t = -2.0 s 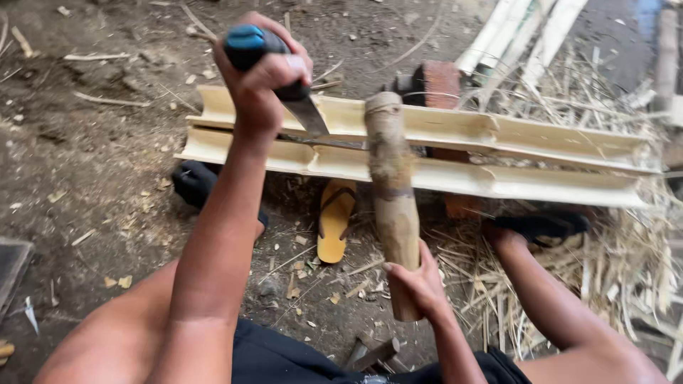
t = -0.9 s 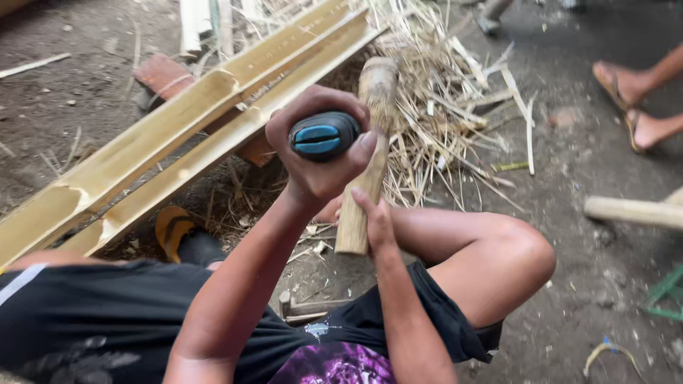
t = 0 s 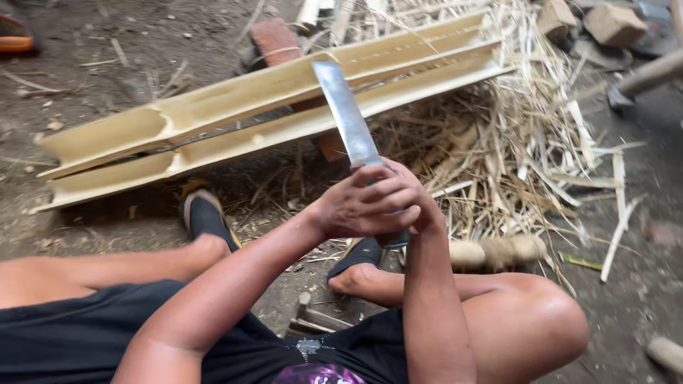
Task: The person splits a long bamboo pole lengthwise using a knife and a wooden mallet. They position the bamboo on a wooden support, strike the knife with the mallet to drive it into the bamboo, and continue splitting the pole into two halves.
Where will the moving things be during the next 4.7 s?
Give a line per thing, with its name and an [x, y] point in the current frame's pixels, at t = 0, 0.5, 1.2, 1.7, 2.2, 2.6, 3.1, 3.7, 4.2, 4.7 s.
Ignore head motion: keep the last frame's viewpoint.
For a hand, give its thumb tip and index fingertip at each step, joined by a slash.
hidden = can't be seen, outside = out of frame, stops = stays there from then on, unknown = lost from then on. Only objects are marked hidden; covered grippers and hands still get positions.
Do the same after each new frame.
knife with black and blue handle: [357, 144] [297, 165] [312, 161] [313, 182] [259, 198] [316, 179] [333, 161] [357, 170] [390, 107] [364, 115]
split bamboo half: [283, 130] [283, 130] [304, 113] [282, 129] [298, 119] [309, 125] [302, 109] [297, 117] [299, 112] [311, 113]
left hand: [398, 213]/[412, 209] [178, 166]/[196, 177] [221, 161]/[229, 170] [210, 165]/[217, 168] [224, 165]/[231, 168] [228, 161]/[233, 160] [224, 155]/[229, 158] [230, 162]/[236, 153] [227, 163]/[227, 153] [234, 163]/[232, 150]
right hand: [373, 180]/[363, 169] [293, 196]/[302, 192] [328, 198]/[335, 187] [344, 186]/[348, 180] [305, 193]/[312, 191] [346, 206]/[349, 198] [355, 193]/[357, 185] [369, 196]/[373, 183] [414, 122]/[415, 110] [394, 123]/[395, 114]

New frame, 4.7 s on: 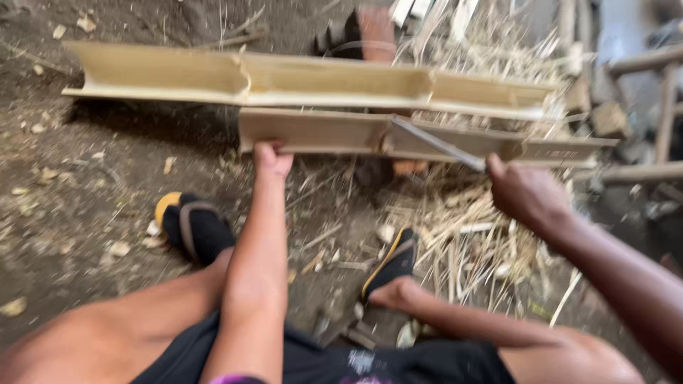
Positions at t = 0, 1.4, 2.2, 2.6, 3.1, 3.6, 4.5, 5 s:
knife with black and blue handle: [464, 158] [481, 190] [452, 165] [374, 208] [465, 196] [473, 215] [455, 230] [455, 230]
split bamboo half: [425, 140] [421, 153] [425, 139] [418, 139] [444, 144] [416, 140] [176, 143] [190, 171]
left hand: [275, 139]/[274, 123] [275, 134]/[263, 111] [275, 128]/[272, 116] [260, 122]/[260, 123] [324, 142]/[316, 149] [332, 149]/[326, 148] [212, 151]/[211, 153] [256, 193]/[240, 195]
right hand: [497, 179]/[496, 169] [514, 201]/[509, 183] [479, 182]/[483, 180] [422, 216]/[424, 216] [479, 231]/[490, 226] [449, 215]/[465, 216] [350, 190]/[355, 161] [360, 227]/[362, 216]

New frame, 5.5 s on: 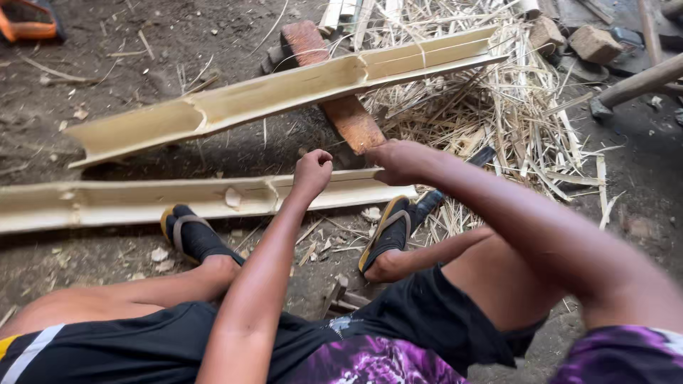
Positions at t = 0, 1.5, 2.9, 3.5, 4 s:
split bamboo half: [181, 199] [181, 199] [181, 199] [181, 199] [212, 169]
narrow bamboo strip: hidden [264, 146] outside outside outside
left hand: [328, 162]/[329, 158] [320, 180]/[320, 178] [176, 88]/[184, 77] [243, 113]/[237, 108] [295, 164]/[300, 163]
right hand: [378, 178]/[375, 166] [425, 172]/[418, 153] [351, 103]/[349, 97] [265, 48]/[256, 15] [405, 158]/[402, 150]

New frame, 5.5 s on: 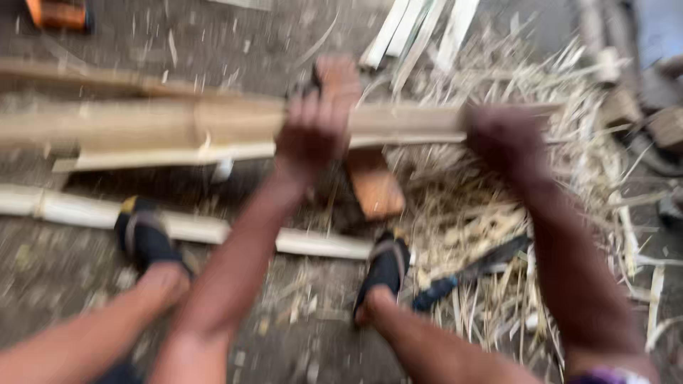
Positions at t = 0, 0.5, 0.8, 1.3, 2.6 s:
split bamboo half: [229, 126] [184, 203] [213, 220] [159, 204] [169, 96]
left hand: [351, 112]/[337, 115] [314, 223]/[305, 225] [333, 245]/[328, 227] [229, 206]/[235, 212] [300, 167]/[295, 153]
right hand: [459, 121]/[479, 128] [390, 244]/[391, 238] [409, 269]/[400, 243] [404, 234]/[397, 226] [387, 178]/[390, 169]

